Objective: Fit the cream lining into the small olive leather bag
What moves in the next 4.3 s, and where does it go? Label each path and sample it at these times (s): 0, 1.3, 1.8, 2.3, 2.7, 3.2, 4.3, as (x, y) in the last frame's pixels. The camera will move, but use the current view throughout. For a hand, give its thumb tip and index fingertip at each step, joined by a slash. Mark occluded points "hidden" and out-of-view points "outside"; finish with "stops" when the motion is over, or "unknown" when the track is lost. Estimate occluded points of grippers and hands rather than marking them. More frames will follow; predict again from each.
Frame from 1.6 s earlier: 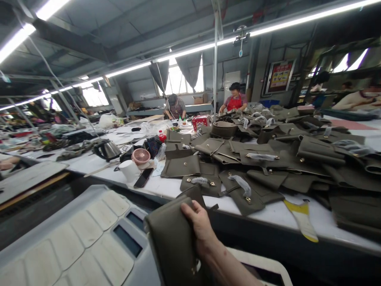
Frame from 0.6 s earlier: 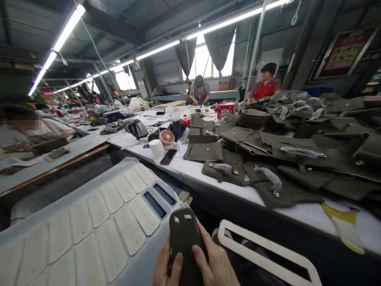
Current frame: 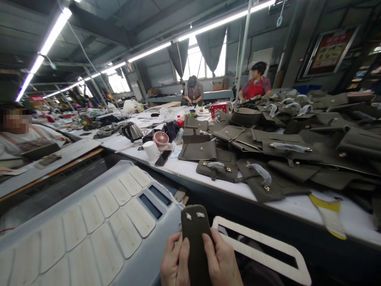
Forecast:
small olive leather bag with metal side fittings: (196, 242) (200, 247) (209, 264) (209, 263) (203, 265) (205, 257) (202, 252)
left hand: (188, 240)/(191, 234) (187, 221)/(197, 215) (206, 232)/(204, 218) (202, 227)/(206, 215) (180, 228)/(202, 213) (203, 227)/(203, 210) (200, 227)/(196, 213)
right hand: (205, 235)/(202, 246) (209, 277)/(202, 280) unknown

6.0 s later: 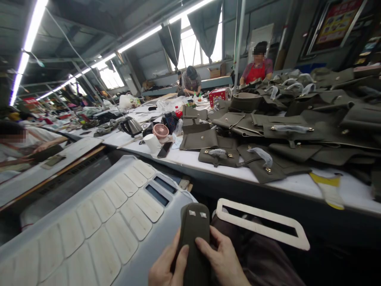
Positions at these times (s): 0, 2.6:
left hand: (185, 247)/(182, 230) (240, 174)/(242, 171)
right hand: (196, 237)/(193, 228) (267, 163)/(270, 158)

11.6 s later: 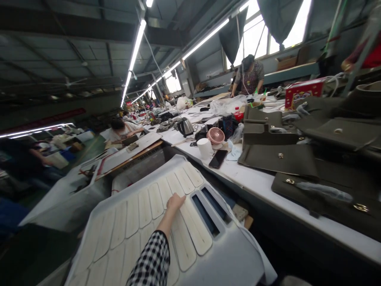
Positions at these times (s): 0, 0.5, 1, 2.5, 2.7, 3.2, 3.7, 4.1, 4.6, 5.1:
cream oblong lining panel: (195, 226) (193, 220) (180, 199) hidden hidden hidden hidden outside outside outside
left hand: (184, 196)/(179, 197) (187, 212)/(189, 215) (176, 205)/(177, 204) outside outside outside outside outside outside outside

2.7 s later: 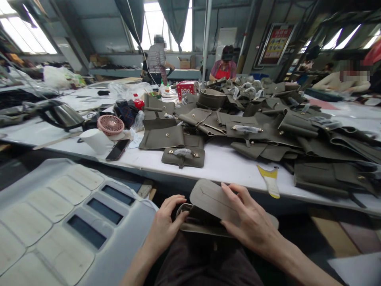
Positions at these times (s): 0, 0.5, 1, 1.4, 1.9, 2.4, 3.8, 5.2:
small olive leather bag with wrapped handle: (202, 224) (199, 231) (192, 211) (197, 229) (204, 232) (206, 232) (213, 229) (215, 228)
cream oblong lining panel: (223, 204) (218, 213) (213, 227) (213, 218) (212, 217) (211, 218) (220, 222) (222, 220)
left hand: (184, 211)/(185, 201) (176, 209)/(189, 206) (178, 209)/(194, 208) (176, 208)/(188, 201) (177, 208)/(189, 202) (178, 208)/(189, 202) (177, 211)/(190, 209) (186, 210)/(189, 203)
right hand: (229, 217)/(223, 185) (223, 229)/(209, 198) (226, 249)/(203, 214) (207, 220)/(201, 210) (204, 221)/(202, 212) (208, 237)/(203, 213) (194, 228)/(190, 224) (194, 227)/(188, 220)

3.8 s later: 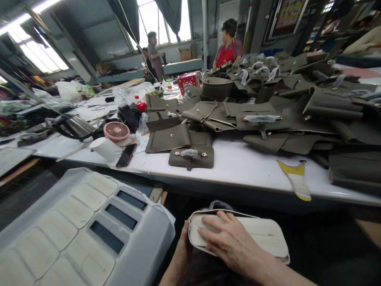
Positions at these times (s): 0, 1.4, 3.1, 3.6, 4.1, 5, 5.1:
small olive leather bag with wrapped handle: (229, 242) (231, 243) (236, 238) (242, 231) (237, 234) (232, 229) (232, 226)
cream oblong lining panel: (237, 236) (239, 234) (238, 234) (238, 234) (238, 235) (229, 231) (229, 228)
left hand: (188, 220)/(202, 216) (197, 220)/(201, 210) (269, 270)/(278, 247) (274, 282)/(282, 247) outside/(292, 256) (291, 253)/(287, 248) (290, 243)/(286, 245)
right hand: (207, 244)/(202, 238) (207, 241)/(199, 233) (269, 219)/(252, 222) (307, 259)/(283, 237) (275, 219)/(260, 227) (290, 243)/(287, 257) (290, 243)/(286, 257)

